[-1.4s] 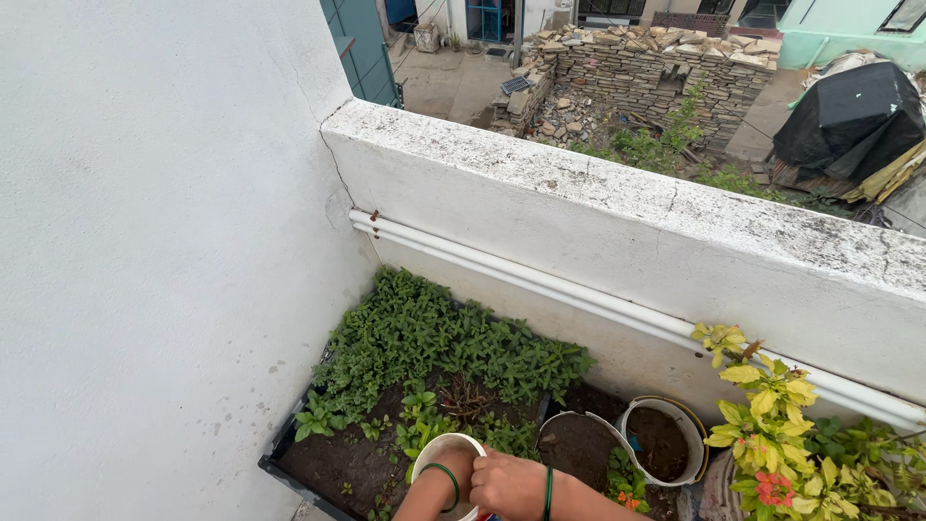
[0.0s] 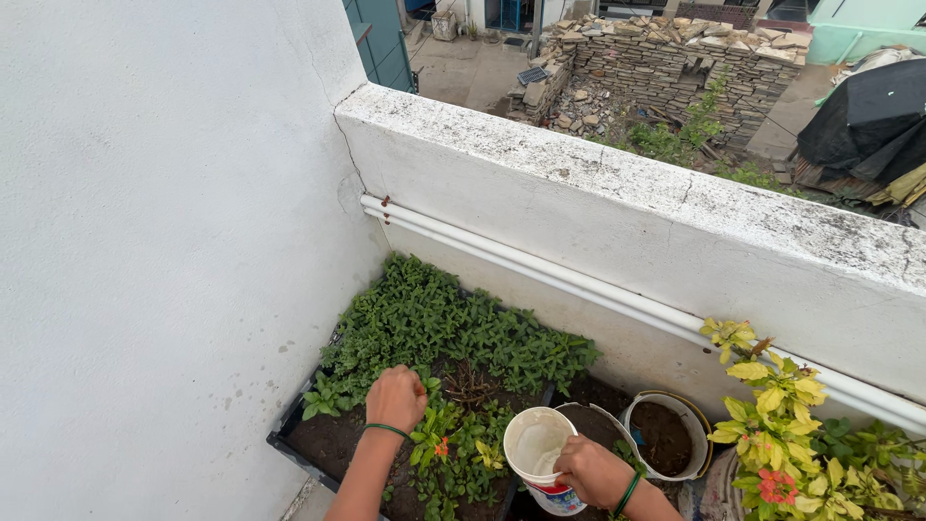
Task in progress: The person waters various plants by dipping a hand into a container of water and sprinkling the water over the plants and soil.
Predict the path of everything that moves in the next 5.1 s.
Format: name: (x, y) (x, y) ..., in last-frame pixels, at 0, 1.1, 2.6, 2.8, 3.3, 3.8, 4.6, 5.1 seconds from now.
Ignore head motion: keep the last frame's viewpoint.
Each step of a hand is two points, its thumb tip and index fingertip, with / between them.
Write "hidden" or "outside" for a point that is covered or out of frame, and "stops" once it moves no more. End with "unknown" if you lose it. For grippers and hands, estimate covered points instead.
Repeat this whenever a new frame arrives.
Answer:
small white plastic tub with red and blue label: (543, 456) (534, 435) (494, 445) (471, 448) (394, 479) (414, 475) (480, 462) (469, 477)
left hand: (417, 396)/(416, 397) (518, 482)/(519, 481) (486, 495)/(493, 492) (472, 494)/(478, 493) outside/(410, 517) (425, 517)/(423, 515) (477, 511)/(486, 503) outside
right hand: (562, 484)/(560, 479) (516, 458)/(513, 456) (490, 481)/(494, 479) (476, 471)/(484, 469) (511, 337)/(530, 342) (511, 292)/(493, 284) (475, 426)/(478, 432) (403, 215)/(385, 190)

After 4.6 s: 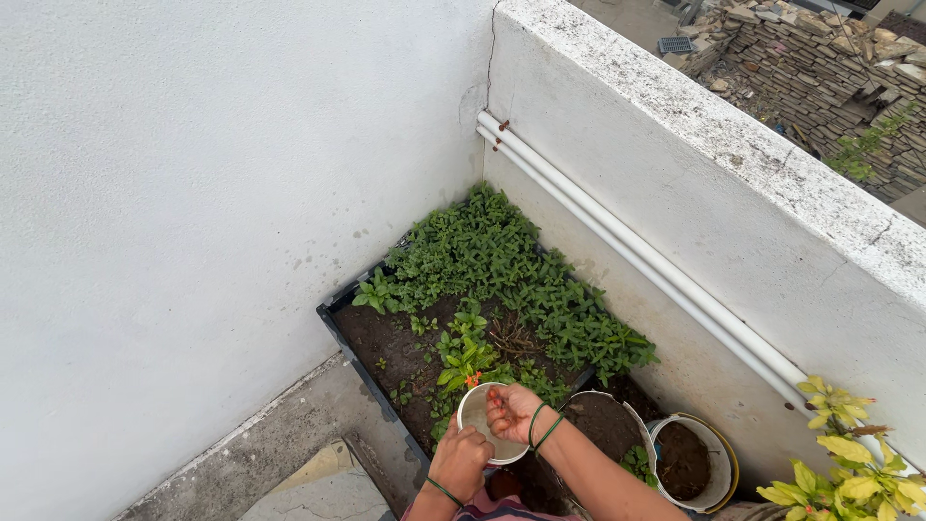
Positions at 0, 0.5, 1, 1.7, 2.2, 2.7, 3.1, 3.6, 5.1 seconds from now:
small white plastic tub with red and blue label: (493, 424) (476, 432) (491, 422) (458, 419) (427, 423) (466, 399) (469, 404) (466, 383) (472, 394)
left hand: (475, 466)/(486, 463) (458, 473)/(468, 474) (473, 459)/(480, 461) (448, 461)/(457, 459) (423, 465)/(430, 464) (454, 439)/(460, 438) (484, 422)/(482, 418) (469, 392)/(472, 383) (493, 407)/(494, 397)
right hand: (494, 389)/(496, 396) (519, 160)/(510, 128) (529, 312)/(519, 315) (424, 334)/(428, 350) (445, 184)/(432, 175) (478, 386)/(491, 379) (500, 390)/(492, 374) (493, 380)/(488, 372) (505, 390)/(498, 371)

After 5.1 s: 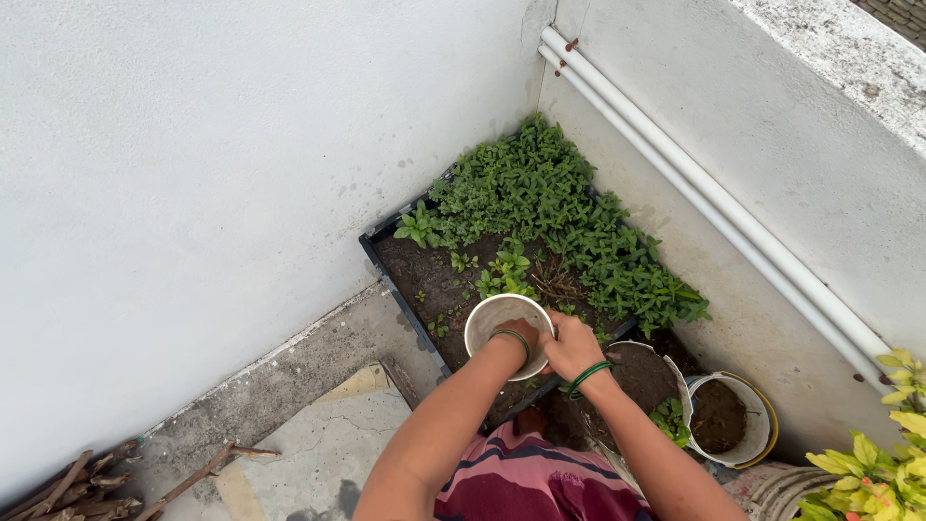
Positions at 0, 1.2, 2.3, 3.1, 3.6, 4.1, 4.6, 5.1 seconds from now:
small white plastic tub with red and blue label: (509, 336) (587, 341) (554, 362) (517, 354) (426, 377) (408, 380) stops
left hand: (526, 351)/(527, 340) (406, 290)/(414, 287) (529, 398)/(529, 398) (506, 398)/(512, 394) (437, 409)/(435, 404) (421, 411)/(418, 403) stops
right hand: (545, 335)/(538, 315) (614, 356)/(608, 351) (585, 361)/(609, 335) (599, 275)/(608, 282) (638, 234)/(645, 238) (654, 228)/(659, 231) (713, 201)/(716, 203) (690, 237)/(690, 245)

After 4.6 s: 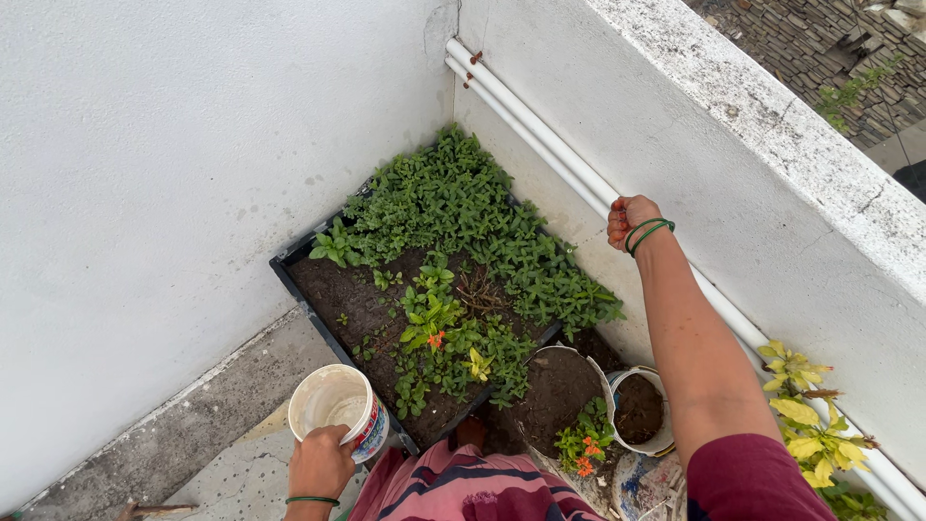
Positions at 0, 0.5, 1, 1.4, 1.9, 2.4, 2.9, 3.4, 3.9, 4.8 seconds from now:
small white plastic tub with red and blue label: (337, 412) (342, 409) (378, 397) (461, 387) (385, 386) (326, 411) (345, 410) (434, 394) (369, 405) (322, 442)
left hand: (351, 445)/(348, 435) (355, 442)/(353, 432) (380, 437)/(385, 430) (442, 438)/(453, 431) (392, 429)/(393, 427) (339, 446)/(340, 439) (354, 448)/(356, 440) (419, 441)/(425, 438) (368, 451)/(376, 446) (330, 477)/(334, 469)
right hand: (621, 206)/(623, 208) (604, 241)/(603, 250) (479, 309)/(483, 324) (439, 392)/(443, 393) (427, 382)/(421, 376) (551, 311)/(548, 307) (571, 266)/(571, 263) (424, 405)/(423, 392) (377, 386)/(395, 397) (498, 329)/(503, 342)

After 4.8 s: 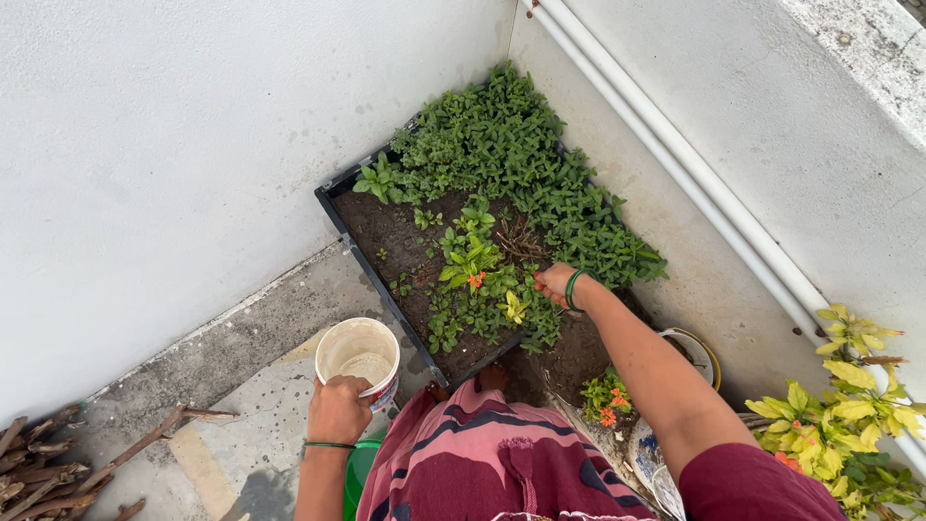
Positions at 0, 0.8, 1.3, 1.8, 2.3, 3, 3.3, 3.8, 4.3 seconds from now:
small white plastic tub with red and blue label: (359, 362) (370, 352) (443, 332) (458, 330) (448, 342) (502, 314) (564, 326) (591, 362) (508, 328)
left hand: (365, 395)/(369, 388) (372, 388)/(378, 382) (429, 369)/(438, 370) (449, 358)/(454, 354) (464, 338)/(462, 330) (522, 315)/(519, 322) (567, 222)/(561, 236) (546, 199)/(539, 207) (510, 327)/(502, 323)
right hand: (536, 278)/(540, 290) (630, 213)/(623, 232) (501, 284)/(513, 274) (494, 321)/(484, 312) (484, 329)/(476, 308) (539, 320)/(532, 309) (595, 341)/(588, 330) (617, 379)/(612, 371) (540, 331)/(536, 312)

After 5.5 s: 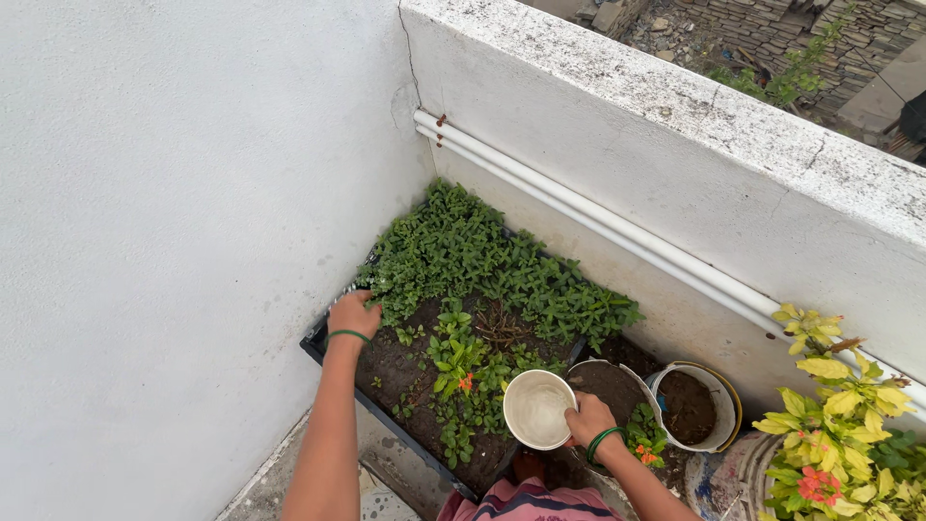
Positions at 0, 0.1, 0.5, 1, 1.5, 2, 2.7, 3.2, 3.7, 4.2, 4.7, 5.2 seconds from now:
small white plastic tub with red and blue label: (541, 410) (532, 414) (475, 433) (520, 418) (545, 411) (480, 427) (546, 420) (582, 427) (580, 416) (544, 403) (491, 412) (531, 399)
left hand: (378, 304)/(370, 291) (402, 338)/(396, 325) (498, 432)/(488, 429) (501, 306)/(516, 310) (380, 265)/(381, 252) (517, 415)/(515, 416) (515, 163)/(508, 193) (546, 129)/(534, 163) (556, 192)/(536, 235) (520, 346)/(523, 345) (509, 385)/(509, 397) (310, 160)/(305, 199)
right hand: (571, 411)/(564, 406) (560, 413)/(554, 404) (508, 421)/(502, 394) (551, 415)/(544, 397) (575, 412)/(568, 397) (515, 417)/(504, 395) (579, 424)/(569, 408) (612, 437)/(607, 419) (611, 426)/(602, 410) (575, 408)/(569, 389) (522, 406)/(512, 392) (562, 400)/(556, 379)

